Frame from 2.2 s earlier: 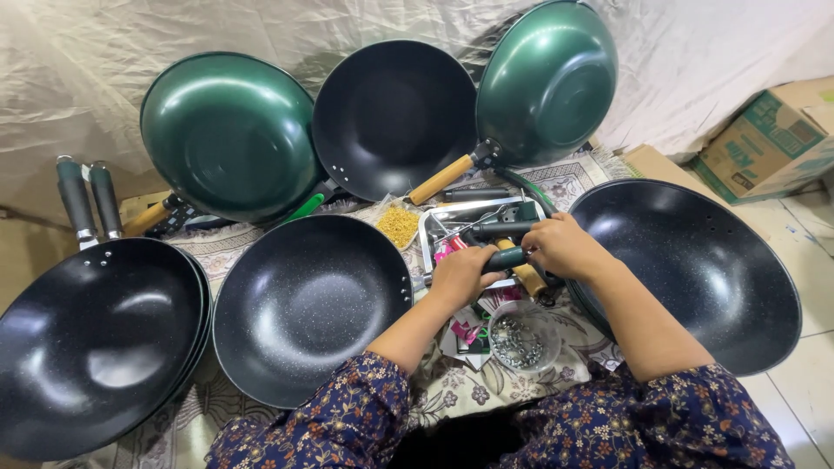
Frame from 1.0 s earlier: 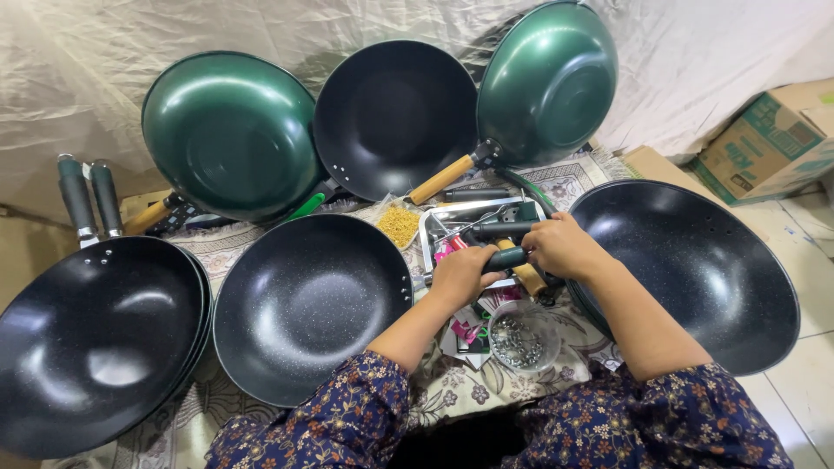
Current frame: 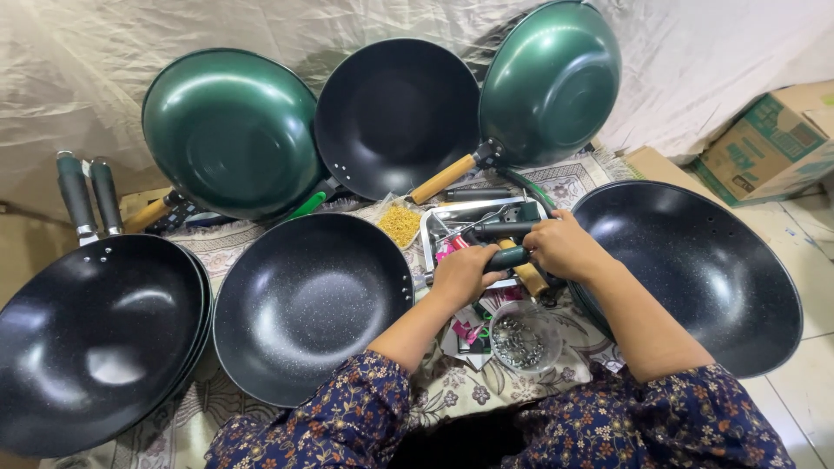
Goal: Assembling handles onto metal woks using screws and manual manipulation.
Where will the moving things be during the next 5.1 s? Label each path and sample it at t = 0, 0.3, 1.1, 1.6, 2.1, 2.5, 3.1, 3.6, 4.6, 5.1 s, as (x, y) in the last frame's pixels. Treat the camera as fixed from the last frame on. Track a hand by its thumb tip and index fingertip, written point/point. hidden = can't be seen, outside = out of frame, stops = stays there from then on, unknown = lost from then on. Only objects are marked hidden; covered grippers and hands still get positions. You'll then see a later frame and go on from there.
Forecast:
left hand: (498, 277)/(496, 253) (498, 278)/(497, 253) (498, 280)/(499, 257) (490, 281)/(488, 262) (489, 278)/(488, 261) (489, 278)/(487, 262) (487, 279)/(487, 262) (487, 279)/(487, 262) (476, 283)/(476, 262) (461, 279)/(466, 255)

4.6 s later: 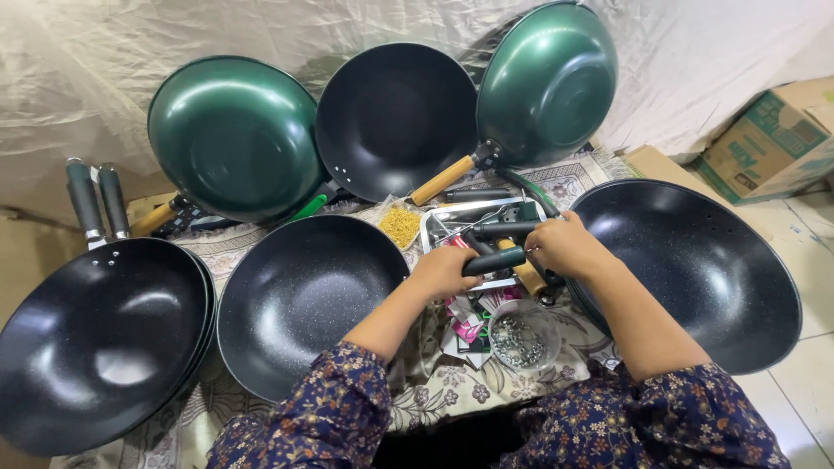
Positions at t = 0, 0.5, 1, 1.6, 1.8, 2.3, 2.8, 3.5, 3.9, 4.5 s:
left hand: (475, 283)/(475, 262) (460, 279)/(465, 256) (459, 280)/(463, 258) (459, 280)/(462, 258) (459, 280)/(462, 258) (459, 277)/(462, 257) (441, 287)/(440, 265) (435, 282)/(435, 266) (398, 233)/(399, 231) (397, 240)/(391, 240)
right hand: (538, 253)/(531, 254) (531, 250)/(530, 250) (526, 245)/(534, 253) (527, 247)/(529, 252) (526, 247)/(529, 252) (526, 248)/(528, 248) (504, 253)/(499, 248) (457, 280)/(457, 267) (412, 233)/(413, 232) (402, 228)/(404, 228)

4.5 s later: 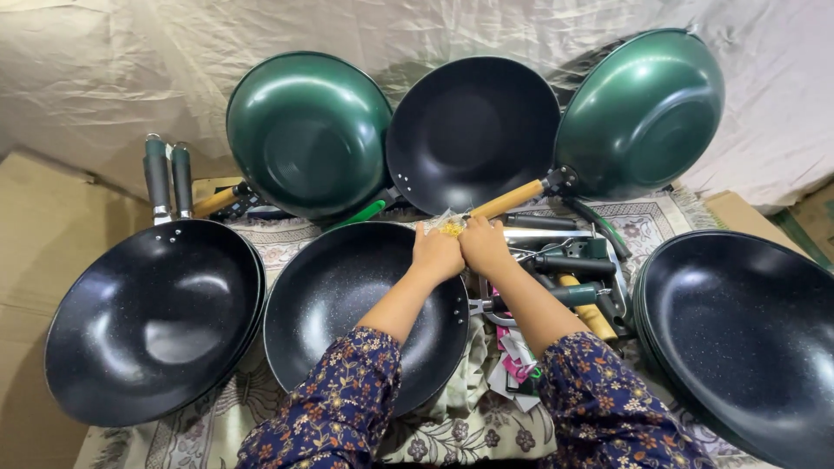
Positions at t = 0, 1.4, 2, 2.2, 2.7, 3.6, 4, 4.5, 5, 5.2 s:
thin tag string: hidden hidden hidden hidden (467, 226) (475, 269) (482, 266) stops
left hand: (459, 253)/(452, 252) (459, 257)/(452, 254) (458, 244)/(457, 245) (459, 233)/(463, 234) (460, 240)/(466, 232) (477, 290)/(476, 278) (464, 291)/(465, 283) (454, 293)/(454, 289) (455, 293)/(449, 299) (460, 287)/(456, 287)
right hand: (466, 241)/(467, 242) (465, 244)/(465, 247) (467, 236)/(467, 239) (466, 231)/(470, 232) (473, 234)/(477, 229) (473, 255)/(471, 252) (500, 251)/(498, 251) (508, 259)/(509, 253) (509, 245)/(510, 245) (512, 237)/(512, 236)

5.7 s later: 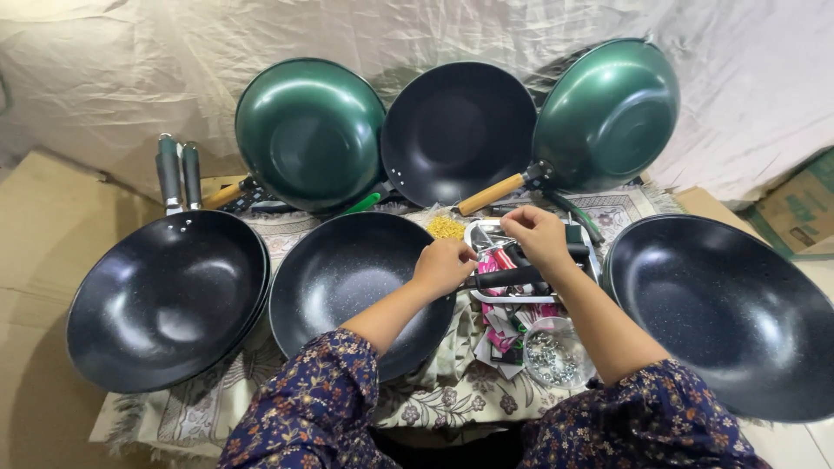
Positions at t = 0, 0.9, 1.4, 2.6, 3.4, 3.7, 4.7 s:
pink and white paper tag: hidden hidden hidden (494, 255) (499, 225) (495, 226) (479, 245)
left hand: (472, 266)/(472, 263) (485, 257)/(490, 254) (482, 258)/(488, 257) (480, 253)/(482, 253) (490, 231)/(491, 210) (491, 231)/(488, 210) (469, 260)/(465, 245)
right hand: (504, 226)/(504, 223) (496, 255)/(494, 255) (500, 261)/(496, 256) (503, 259)/(497, 252) (524, 221)/(526, 219) (520, 224)/(520, 221) (496, 243)/(496, 238)

